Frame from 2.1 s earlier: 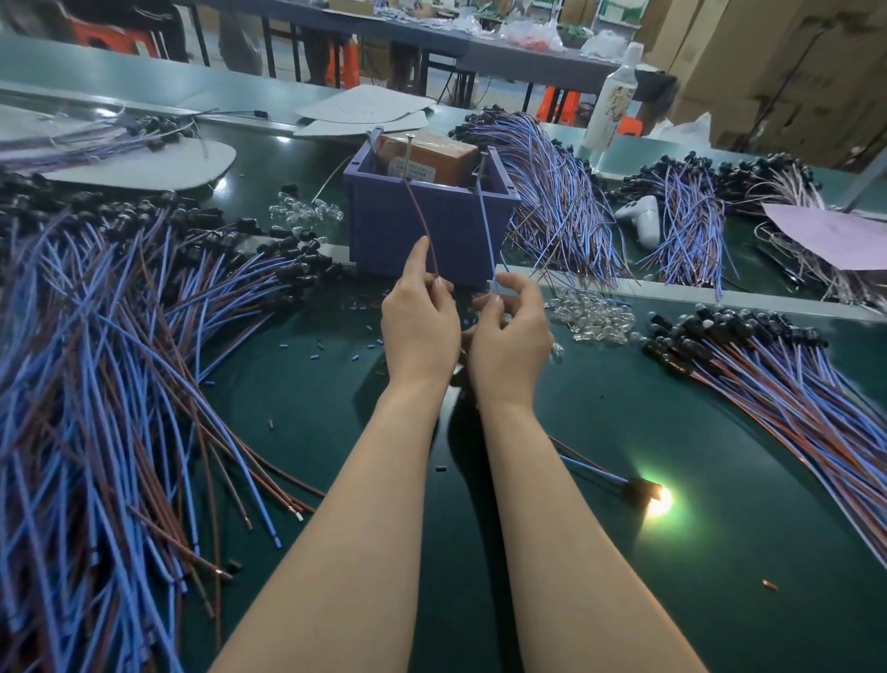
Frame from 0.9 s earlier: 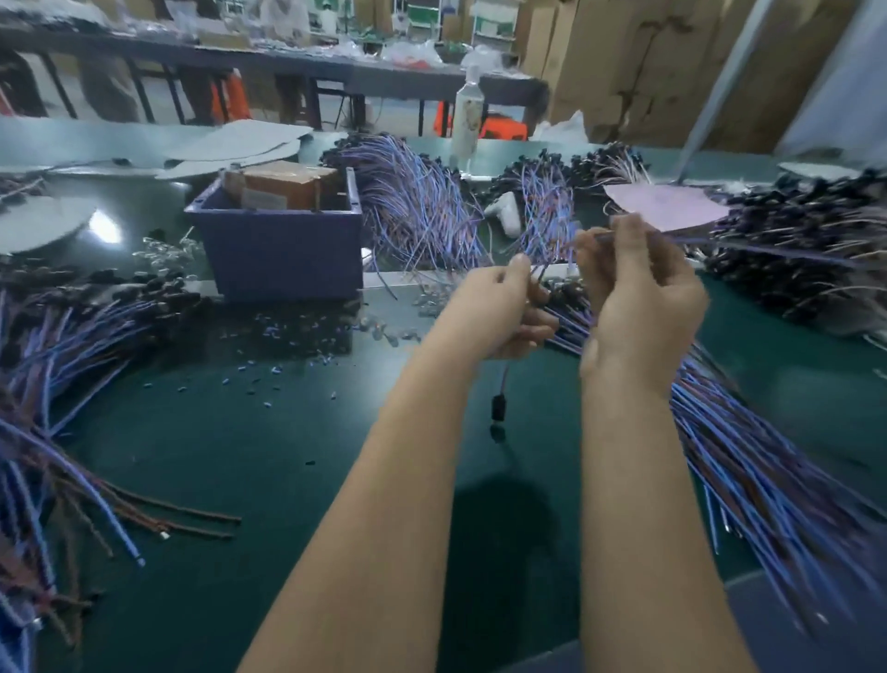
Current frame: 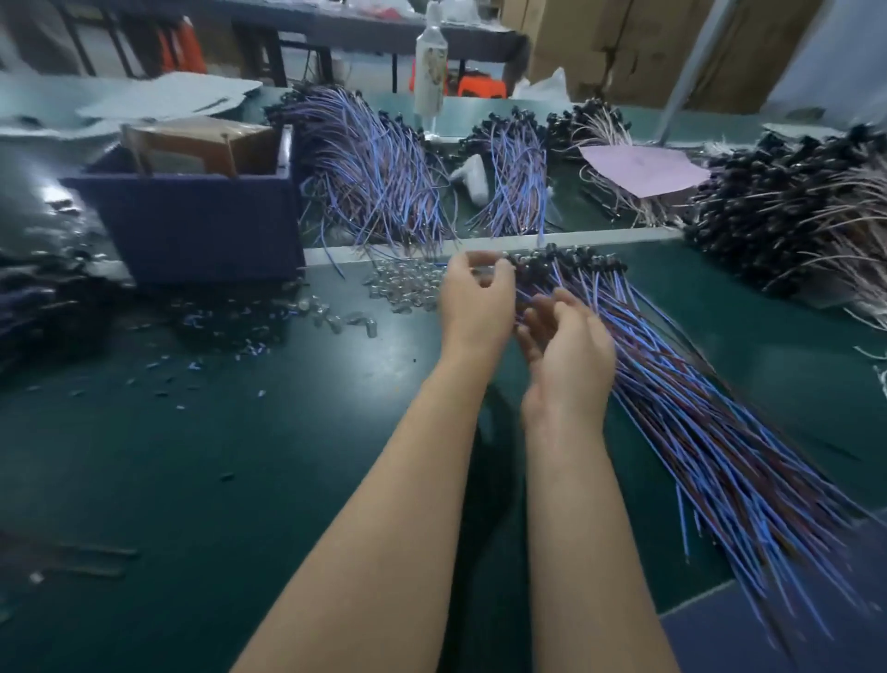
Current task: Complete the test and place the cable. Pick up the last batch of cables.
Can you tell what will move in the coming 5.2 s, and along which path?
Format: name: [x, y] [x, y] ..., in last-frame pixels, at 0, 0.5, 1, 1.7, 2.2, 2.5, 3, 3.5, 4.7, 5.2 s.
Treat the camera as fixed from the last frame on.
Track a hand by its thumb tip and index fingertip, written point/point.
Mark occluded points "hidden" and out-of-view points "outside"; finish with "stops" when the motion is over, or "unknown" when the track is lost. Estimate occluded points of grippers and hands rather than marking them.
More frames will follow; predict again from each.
blue and brown cable with black lamp socket: hidden hidden hidden [271, 280] [245, 303] [343, 287] [395, 282] [371, 288] [278, 353] [266, 355]
left hand: [502, 261]/[500, 262] outside outside [177, 276]/[195, 274] [225, 291]/[246, 281] [151, 297]/[184, 290] [165, 316]/[131, 290] [198, 271]/[220, 285] [216, 293]/[233, 295] [200, 290]/[190, 260]
right hand: [550, 310]/[548, 291] [11, 366]/outside outside [433, 277]/[434, 281] [280, 286]/[256, 304] [364, 267]/[341, 286] [408, 271]/[386, 286] [385, 280]/[362, 286] [281, 302]/[264, 310] [263, 309]/[262, 285]

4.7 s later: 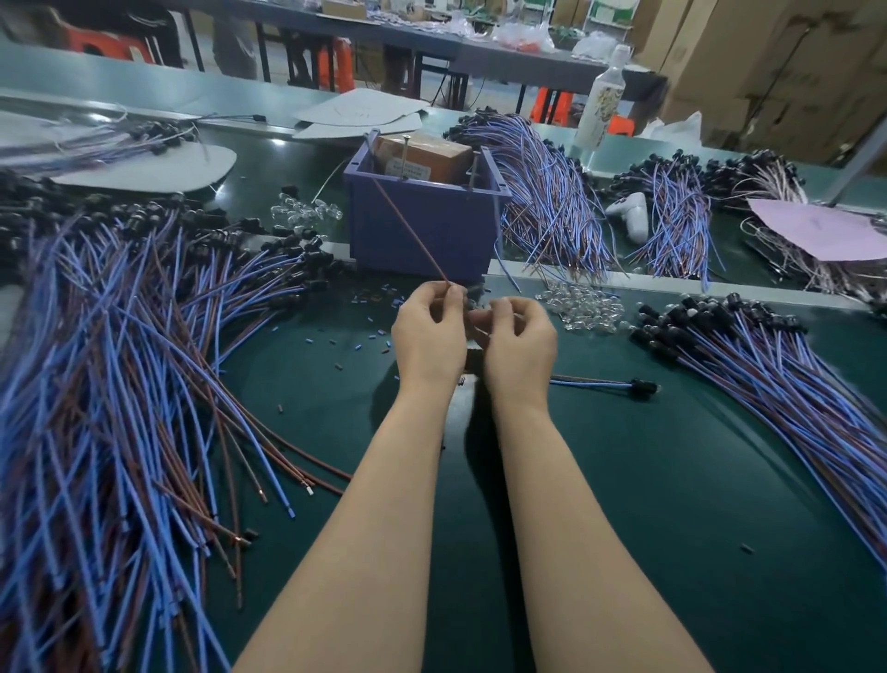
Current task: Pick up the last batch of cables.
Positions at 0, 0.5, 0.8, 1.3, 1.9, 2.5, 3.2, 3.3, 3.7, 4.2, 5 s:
blue and brown cable with black lamp socket: [488, 347] [475, 346] [472, 347] [470, 345] [471, 344] [701, 192] [850, 430] [838, 429] hidden hidden hidden
left hand: [452, 285]/[464, 290] [440, 280]/[433, 254] [445, 276]/[439, 244] [439, 277]/[425, 244] [444, 277]/[429, 247] [723, 161]/[724, 168] [840, 383]/[813, 356] [824, 394]/[790, 367] [731, 293]/[738, 298] [251, 266]/[249, 240] [475, 243]/[492, 311]
right hand: [499, 303]/[488, 307] [486, 307]/[482, 286] [487, 310]/[481, 290] [485, 310]/[479, 293] [483, 310]/[476, 292] [629, 245]/[611, 260] outside/[856, 430] [869, 429]/[831, 415] [760, 351]/[743, 344] [330, 303]/[321, 272] [561, 239]/[565, 232]

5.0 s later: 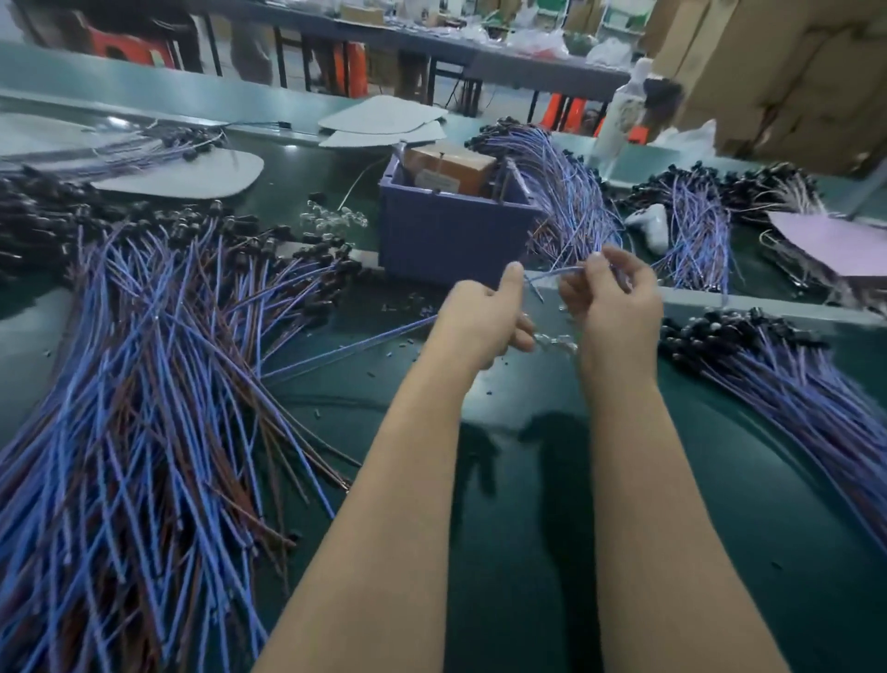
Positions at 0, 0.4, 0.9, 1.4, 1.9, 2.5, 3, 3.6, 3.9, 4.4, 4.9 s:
blue and brown cable with black lamp socket: [464, 305] [573, 329] [580, 350] [578, 367] [636, 389] [542, 351] [539, 367] [521, 370] [519, 369] [518, 368] [548, 317]
left hand: [510, 258]/[525, 326] [462, 277]/[488, 280] [490, 300]/[515, 304] [488, 290]/[520, 302] [371, 300]/[396, 286] [477, 285]/[492, 290] [497, 305]/[507, 311] [475, 295]/[493, 292] [476, 297]/[495, 296] [477, 296]/[496, 295] [535, 262]/[553, 268]
right hand: [594, 256]/[599, 249] [766, 364]/[774, 338] [663, 300]/[664, 266] [524, 297]/[513, 315] [578, 303]/[570, 341] [526, 320]/[513, 325] [557, 316]/[545, 320] [530, 325]/[522, 316] [527, 326]/[519, 318] [526, 325]/[518, 318] [537, 299]/[519, 303]

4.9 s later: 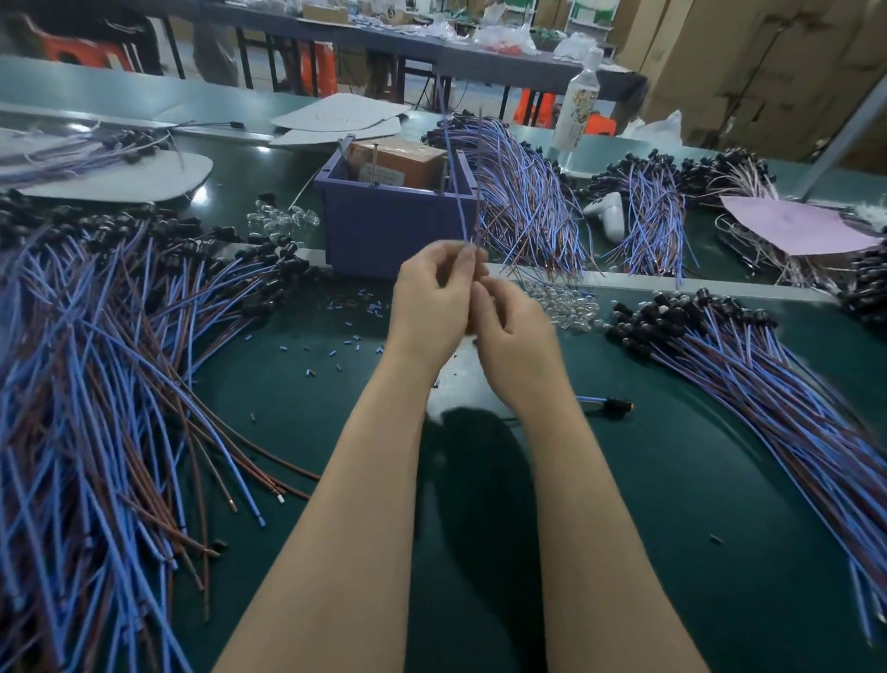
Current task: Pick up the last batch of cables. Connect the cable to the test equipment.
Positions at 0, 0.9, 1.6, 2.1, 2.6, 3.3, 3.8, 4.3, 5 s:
blue and brown cable with black lamp socket: [482, 305] [807, 411] hidden hidden hidden hidden hidden hidden hidden
blue and brown cable with black lamp socket: hidden hidden hidden hidden hidden [493, 295] [531, 349] [565, 376] [507, 352]
left hand: [467, 249]/[485, 255] [797, 357]/[783, 330] [579, 284]/[596, 284] [163, 271]/[163, 253] [347, 231]/[365, 281] [476, 279]/[496, 285] [395, 284]/[413, 286] [331, 290]/[354, 289] [420, 279]/[428, 280]
right hand: [469, 287]/[453, 292] [843, 436]/[814, 418] [610, 329]/[600, 317] [260, 325]/[250, 296] [368, 291]/[364, 282] [536, 282]/[528, 274] [507, 304]/[498, 320] [485, 309]/[476, 334] [468, 316]/[465, 320]

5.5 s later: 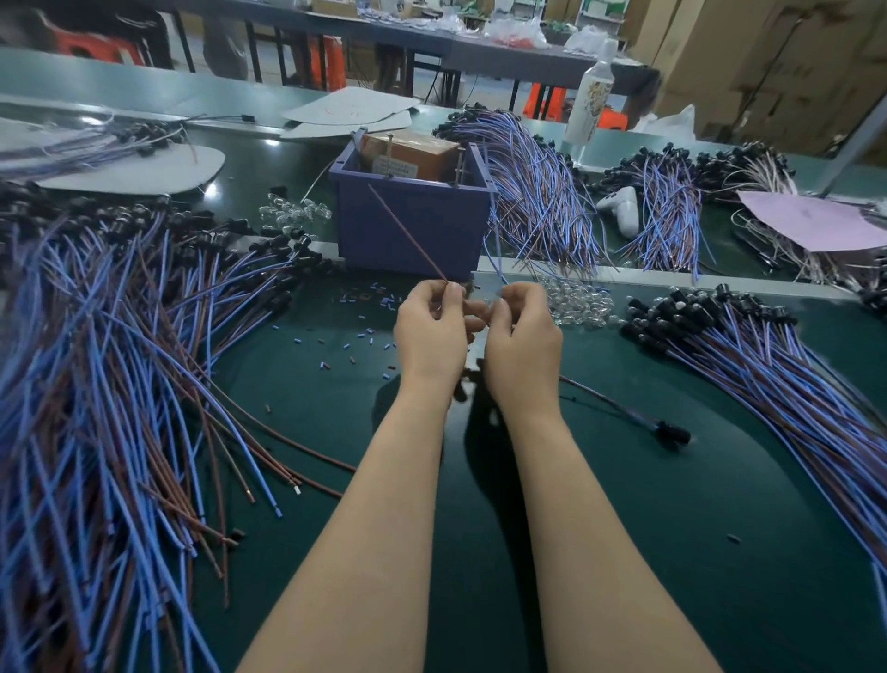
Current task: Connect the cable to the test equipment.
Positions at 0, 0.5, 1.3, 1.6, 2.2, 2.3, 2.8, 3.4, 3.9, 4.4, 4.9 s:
blue and brown cable with black lamp socket: [502, 340] [504, 347] [491, 344] [492, 344] [541, 273] [620, 245] [862, 356] [777, 402] hidden hidden hidden
left hand: [451, 286]/[466, 296] [451, 291]/[461, 291] [431, 279]/[440, 270] [432, 278]/[439, 270] [552, 213]/[558, 217] [626, 180]/[618, 184] [806, 304]/[805, 319] [781, 348]/[745, 354] [361, 235]/[368, 221] [189, 253]/[181, 228] [478, 267]/[493, 349]
right hand: [503, 299]/[497, 293] [508, 311]/[503, 296] [500, 320]/[485, 277] [498, 316]/[483, 278] [527, 276]/[509, 283] [616, 229]/[600, 249] outside [797, 400]/[772, 395] [417, 300]/[398, 288] [274, 323]/[285, 310] [503, 281]/[503, 265]

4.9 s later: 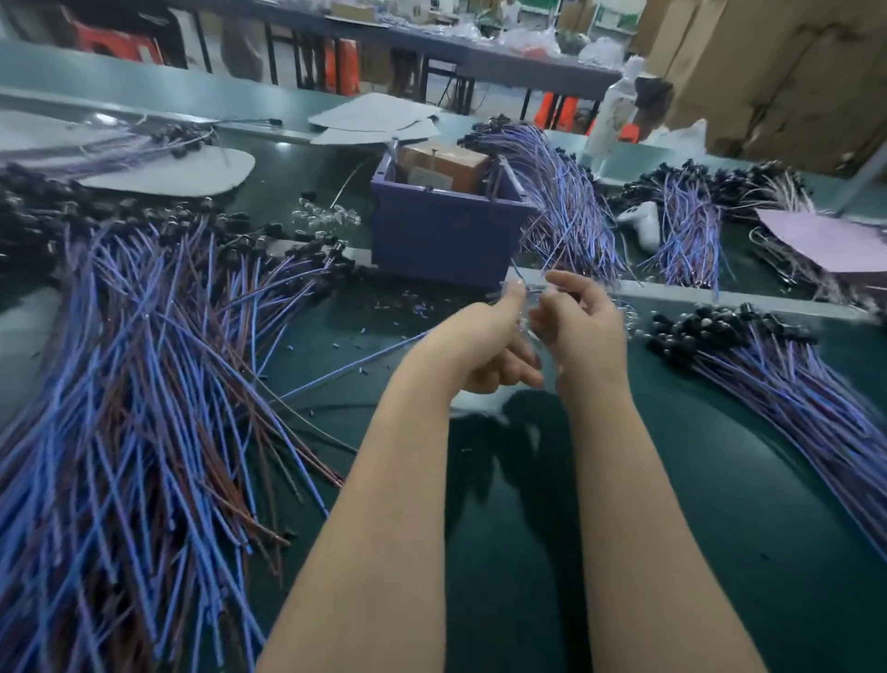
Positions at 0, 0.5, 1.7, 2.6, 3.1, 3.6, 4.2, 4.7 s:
blue and brown cable with black lamp socket: [450, 325] [511, 306] [606, 385] [531, 352] [520, 360] stops
left hand: [520, 280]/[531, 360] [506, 290]/[531, 300] [380, 290]/[393, 279] [501, 301]/[511, 305] [471, 292]/[483, 296] [479, 295]/[490, 296] stops
right hand: [542, 294]/[543, 279] [630, 316]/[628, 292] [563, 309]/[550, 343] [514, 320]/[505, 321] [541, 317]/[536, 316] [539, 323]/[535, 324] [541, 326]/[535, 325] [545, 329]/[539, 328]

